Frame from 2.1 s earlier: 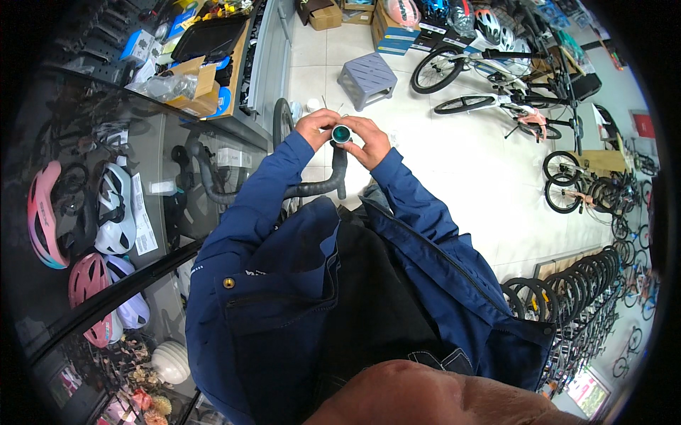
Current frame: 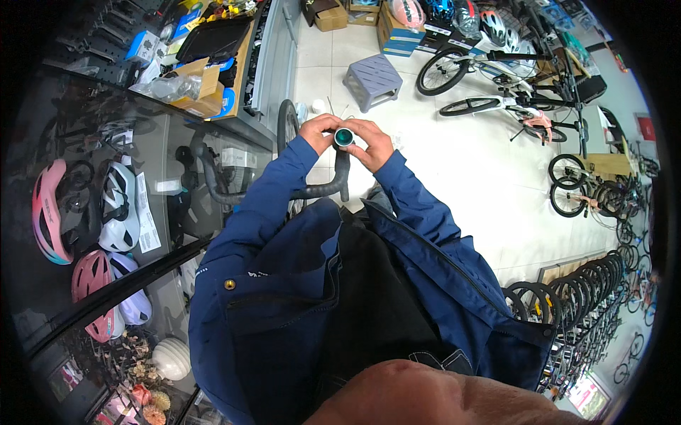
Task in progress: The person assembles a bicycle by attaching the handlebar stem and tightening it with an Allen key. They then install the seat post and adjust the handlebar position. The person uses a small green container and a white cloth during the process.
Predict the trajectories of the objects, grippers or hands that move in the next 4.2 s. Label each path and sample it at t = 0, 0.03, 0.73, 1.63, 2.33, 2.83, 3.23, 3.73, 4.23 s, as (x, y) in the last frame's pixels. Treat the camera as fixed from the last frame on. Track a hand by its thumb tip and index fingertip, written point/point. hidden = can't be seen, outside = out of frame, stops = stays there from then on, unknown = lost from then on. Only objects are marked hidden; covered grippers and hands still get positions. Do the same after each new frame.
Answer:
small white funnel cup with green interior: (344, 137) (343, 137) (344, 136) (363, 100) (341, 71) (314, 90) (294, 103) (287, 110) (288, 115)
dark road bicycle with drop handlebars: (295, 188) (295, 188) (295, 188) (290, 187) (301, 193) (295, 202) (285, 231) (279, 250) (277, 254)
left hand: (338, 138)/(343, 129) (338, 138)/(344, 128) (337, 138)/(342, 126) (288, 172)/(277, 163) (285, 194)/(282, 192) (276, 210)/(274, 209) (263, 224)/(261, 234) (260, 240)/(257, 247) (258, 243)/(258, 252)
right hand: (345, 148)/(344, 125) (345, 148)/(344, 125) (347, 147)/(345, 124) (361, 114)/(363, 89) (341, 82)/(338, 67) (316, 98)/(312, 86) (296, 110)/(293, 101) (290, 115)/(286, 107) (291, 118)/(287, 111)

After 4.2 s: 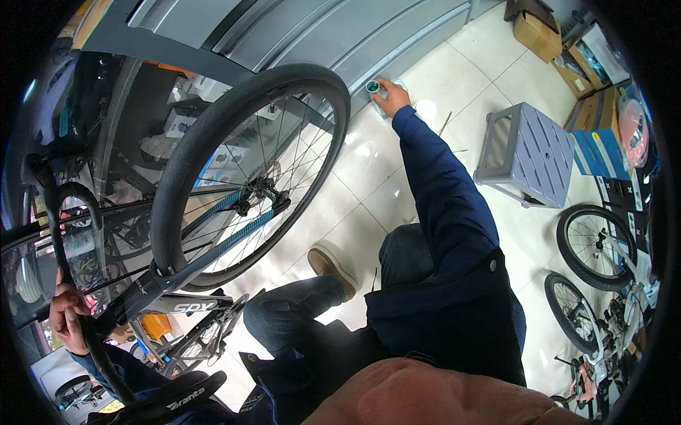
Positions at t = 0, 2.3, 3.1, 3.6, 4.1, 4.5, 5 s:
dark road bicycle with drop handlebars: (147, 287) hidden hidden hidden (131, 291) (150, 285) (115, 311)
small crumpled white tissue: hidden (444, 186) (421, 205) (427, 191) (444, 189) stops
right hand: (372, 95)/(376, 80) (449, 188)/(447, 173) (420, 211)/(421, 205) (423, 203)/(422, 188) (455, 172)/(461, 167) (411, 82)/(415, 69) outside

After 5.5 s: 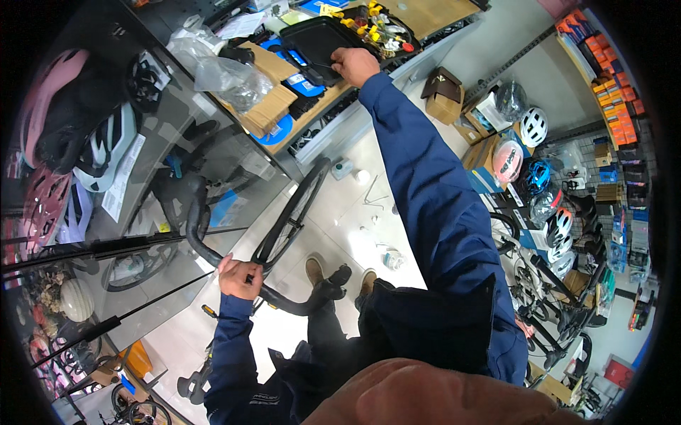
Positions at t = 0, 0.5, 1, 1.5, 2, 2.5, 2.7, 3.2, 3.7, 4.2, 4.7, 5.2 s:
black plastic parts case with hinged lid: (325, 46) (325, 46) (325, 46) (325, 46) (325, 46) (325, 48) (326, 46) (329, 32) (353, 21) (331, 60) hidden hidden
left hand: (258, 267)/(256, 269) (260, 266)/(258, 266) (262, 268)/(259, 268) (259, 266)/(257, 270) (261, 267)/(258, 269) (262, 267)/(259, 268) (260, 267)/(258, 269) (259, 267)/(257, 269) (259, 266)/(257, 268) (258, 267)/(257, 270) (253, 265)/(251, 267) (246, 259)/(243, 257)
right hand: (334, 64)/(334, 56) (344, 52)/(341, 46) (363, 82)/(356, 73) (364, 79)/(360, 72) (369, 55)/(370, 55) (343, 68)/(341, 67) (332, 89)/(331, 84) (351, 61)/(354, 54) (371, 40)/(375, 38) (354, 78)/(356, 70) (405, 123)/(408, 112) (438, 265)/(435, 263)

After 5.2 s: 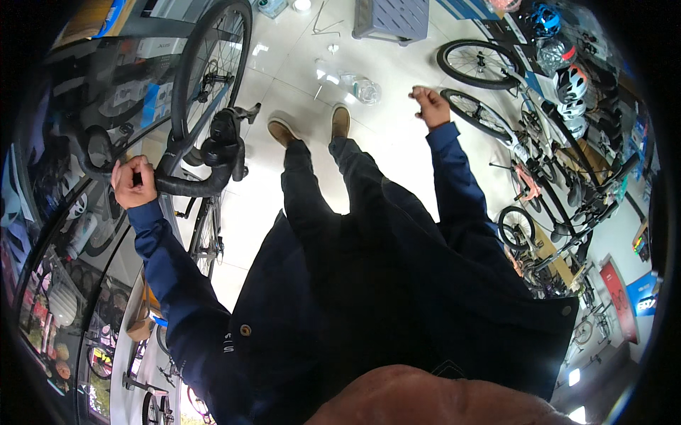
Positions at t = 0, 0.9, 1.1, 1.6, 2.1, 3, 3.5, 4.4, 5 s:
dark road bicycle with drop handlebars: (173, 159) (178, 170) (177, 178) (179, 205) (177, 219) (165, 264) (157, 286) (163, 290) (163, 266)
white cloth: (348, 79) (348, 79) (348, 79) (348, 79) (348, 79) (348, 71) (339, 43) (329, 34) (333, 48)
metal Allen key: (327, 33) (327, 33) (327, 33) (327, 33) (327, 33) (327, 33) (327, 33) (331, 45) (349, 41)
left hand: (145, 159)/(143, 158) (143, 166)/(141, 165) (144, 179)/(143, 179) (149, 209)/(142, 206) (140, 244)/(136, 246) (137, 315)/(126, 305) (136, 322)/(127, 316) (142, 319)/(134, 316) (150, 306)/(143, 303)
right hand: (415, 91)/(413, 89) (334, 179)/(333, 181) (340, 178)/(339, 180) (346, 169)/(345, 171) (378, 89)/(375, 95) (362, 72)/(356, 69) (346, 48)/(340, 41) (339, 34)/(334, 30) (376, 101)/(381, 90)

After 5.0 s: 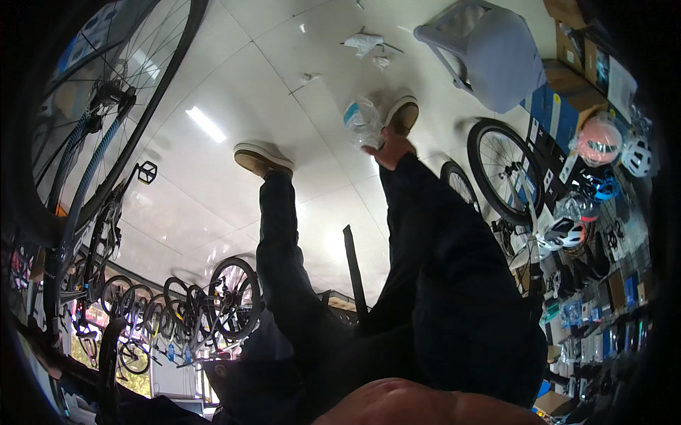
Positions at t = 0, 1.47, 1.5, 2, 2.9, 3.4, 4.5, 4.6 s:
dark road bicycle with drop handlebars: (55, 266) (53, 255) (53, 256) (41, 236) (55, 215) (61, 302) (91, 303) (90, 300)
clear plastic jug: (364, 122) (410, 3) stops
gray plastic stool: (484, 53) (484, 53) (484, 53) (477, 54) (511, 55) stops
left hand: (49, 323)/(42, 315) (29, 311)/(23, 304) unknown
right hand: (367, 145)/(382, 131) (415, 8)/outside (413, 17)/(438, 8) (475, 78)/(485, 75) (400, 62)/(396, 60) (344, 223)/(342, 207) (384, 246)/(384, 230) (404, 232)/(403, 216)

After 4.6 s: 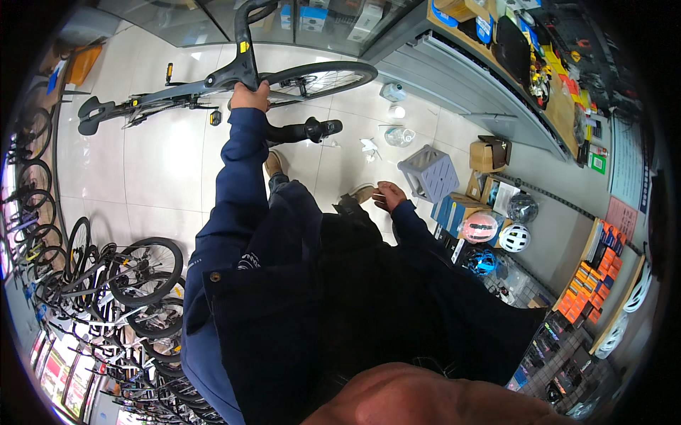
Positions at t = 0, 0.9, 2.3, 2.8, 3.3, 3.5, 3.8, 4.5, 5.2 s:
dark road bicycle with drop handlebars: (233, 80) (229, 83) (223, 75) (226, 79) (231, 76) (234, 75) (236, 74) (248, 69) (261, 61)
left hand: (267, 81)/(255, 92) (239, 82)/(225, 85) (224, 88)/(217, 91) (225, 91)/(216, 91) (234, 84)/(225, 88) (237, 82)/(228, 87) (241, 77)/(232, 83) (267, 68)/(244, 75) (288, 67)/(280, 57)
right hand: (380, 184)/(378, 184) (429, 178)/(431, 178) (493, 80)/(501, 71) (509, 67)/(508, 69) (510, 73)/(511, 69) (510, 71)/(511, 69) (511, 67)/(512, 67) (516, 63)/(517, 63) (291, 54)/(288, 59)

